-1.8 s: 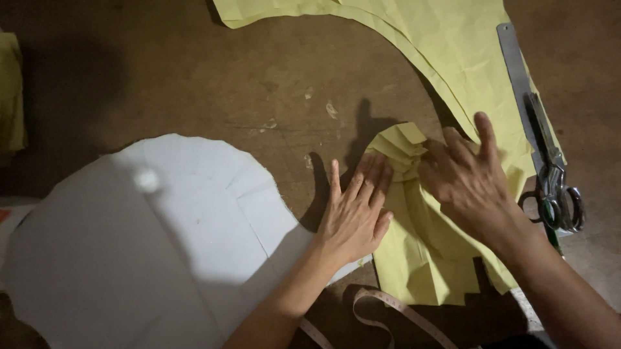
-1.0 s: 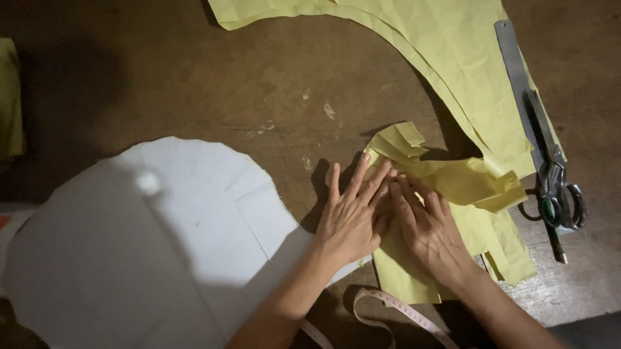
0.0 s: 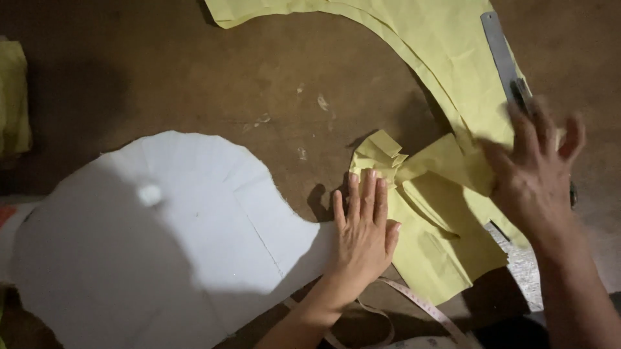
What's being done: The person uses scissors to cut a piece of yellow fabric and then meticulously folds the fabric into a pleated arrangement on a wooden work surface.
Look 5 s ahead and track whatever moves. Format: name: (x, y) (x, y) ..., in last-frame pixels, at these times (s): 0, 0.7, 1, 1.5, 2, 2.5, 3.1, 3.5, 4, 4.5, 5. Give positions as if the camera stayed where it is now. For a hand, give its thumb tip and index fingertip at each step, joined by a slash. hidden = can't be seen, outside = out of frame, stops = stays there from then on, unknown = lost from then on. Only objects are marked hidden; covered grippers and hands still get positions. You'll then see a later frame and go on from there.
pleated yellow fabric piece: (429, 211) (432, 207) (443, 205) (440, 204) (437, 203) (434, 202) (436, 199) stops
left hand: (401, 221)/(383, 179) (377, 237)/(382, 191) (382, 190)/(392, 149) (384, 189)/(393, 152) (380, 193)/(392, 157) (377, 194)/(391, 160) (379, 192)/(390, 156) (378, 192)/(389, 155) (373, 193)/(389, 153) (370, 195)/(378, 187) (375, 193)/(369, 202)
right hand: (509, 162)/(486, 141) (382, 220)/(384, 191) (387, 225)/(379, 197) (382, 221)/(381, 194) (389, 230)/(390, 208) (393, 215)/(394, 184) (398, 213)/(399, 190) (397, 220)/(404, 184) (395, 205)/(389, 186) (401, 207)/(391, 185) (398, 217)/(391, 195)

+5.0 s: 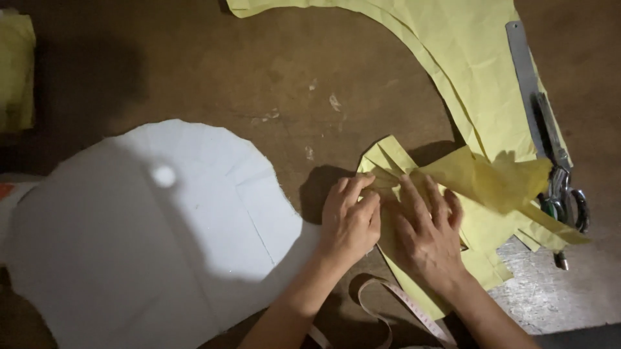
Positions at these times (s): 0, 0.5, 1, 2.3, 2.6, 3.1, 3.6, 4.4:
pleated yellow fabric piece: (442, 211) (436, 211) (428, 206) (426, 210) stops
left hand: (377, 197)/(370, 206) (375, 205)/(372, 202) (371, 209)/(370, 209) (369, 203)/(367, 212) (368, 201)/(365, 213) (368, 202)/(367, 207) (367, 207)/(367, 206) (367, 208)/(369, 205)
right hand: (398, 224)/(393, 202) (430, 190)/(423, 175) (410, 180)/(404, 152) (400, 188)/(401, 148) (400, 184)/(402, 144) (398, 184)/(401, 146) (390, 190)/(393, 150) (378, 186)/(381, 156)

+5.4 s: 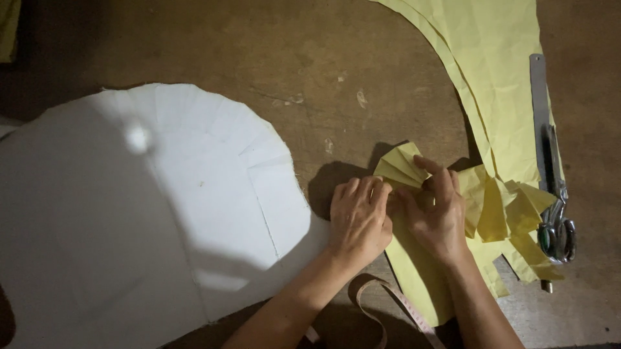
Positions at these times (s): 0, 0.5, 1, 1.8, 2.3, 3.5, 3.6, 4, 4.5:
left hand: (378, 210)/(385, 194) (378, 211)/(385, 206) (383, 209)/(389, 199) (386, 210)/(389, 206) stops
right hand: (398, 194)/(416, 161) (397, 196)/(415, 162) (418, 197)/(428, 152) (408, 195)/(426, 152) (420, 200)/(429, 151) (421, 197)/(422, 161) (419, 198)/(420, 160) (412, 197)/(415, 160) (419, 196)/(422, 162)

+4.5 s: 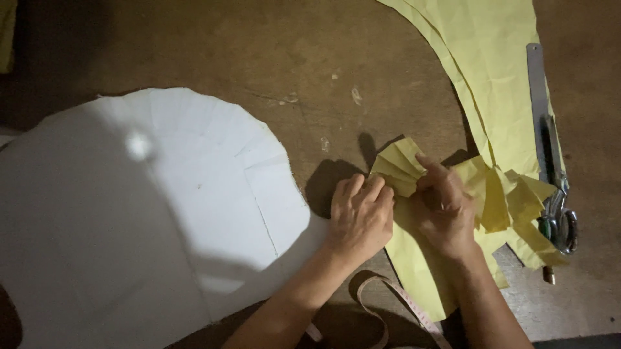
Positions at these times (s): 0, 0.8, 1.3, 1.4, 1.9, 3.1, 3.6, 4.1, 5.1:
left hand: (386, 199)/(382, 203) (387, 202)/(388, 200) (382, 207)/(384, 208) (381, 204)/(383, 203) (378, 210)/(381, 206) (387, 204)/(390, 194) stops
right hand: (417, 191)/(419, 158) (430, 190)/(423, 164) (412, 206)/(409, 169) (412, 212)/(409, 170) (393, 230)/(394, 188) (418, 192)/(406, 178) (448, 184)/(433, 162) (423, 192)/(427, 161) (413, 186)/(434, 152)

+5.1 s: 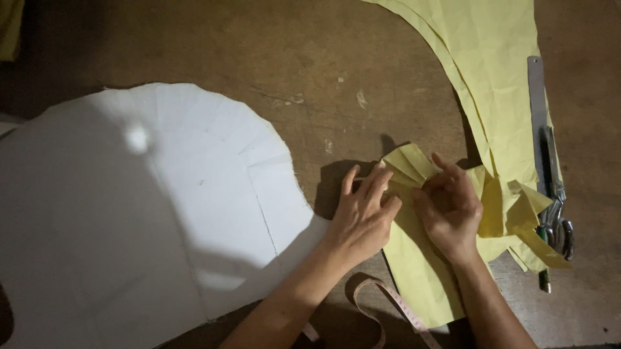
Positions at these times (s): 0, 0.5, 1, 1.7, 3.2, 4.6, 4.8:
right hand: (414, 190)/(436, 156) (411, 191)/(417, 196) (414, 185)/(418, 188) (419, 186)/(424, 185) (413, 198)/(421, 169) (406, 198)/(416, 178) (403, 196)/(415, 174)

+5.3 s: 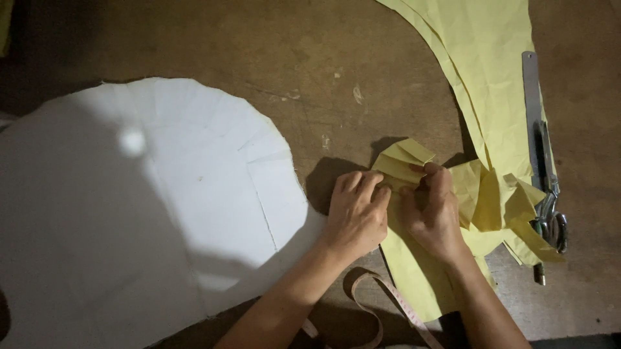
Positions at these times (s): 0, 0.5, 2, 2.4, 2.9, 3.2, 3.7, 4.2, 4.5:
left hand: (380, 202)/(385, 194) (384, 199)/(389, 198) (386, 199)/(390, 202) (390, 199)/(391, 204) (395, 203)/(396, 204) stops
right hand: (402, 193)/(417, 171) (399, 192)/(432, 164) (396, 187)/(422, 152) (404, 195)/(433, 156) (413, 193)/(438, 156) (416, 187)/(437, 174) (416, 180)/(433, 175) (415, 182)/(425, 177) (426, 178)/(437, 175)

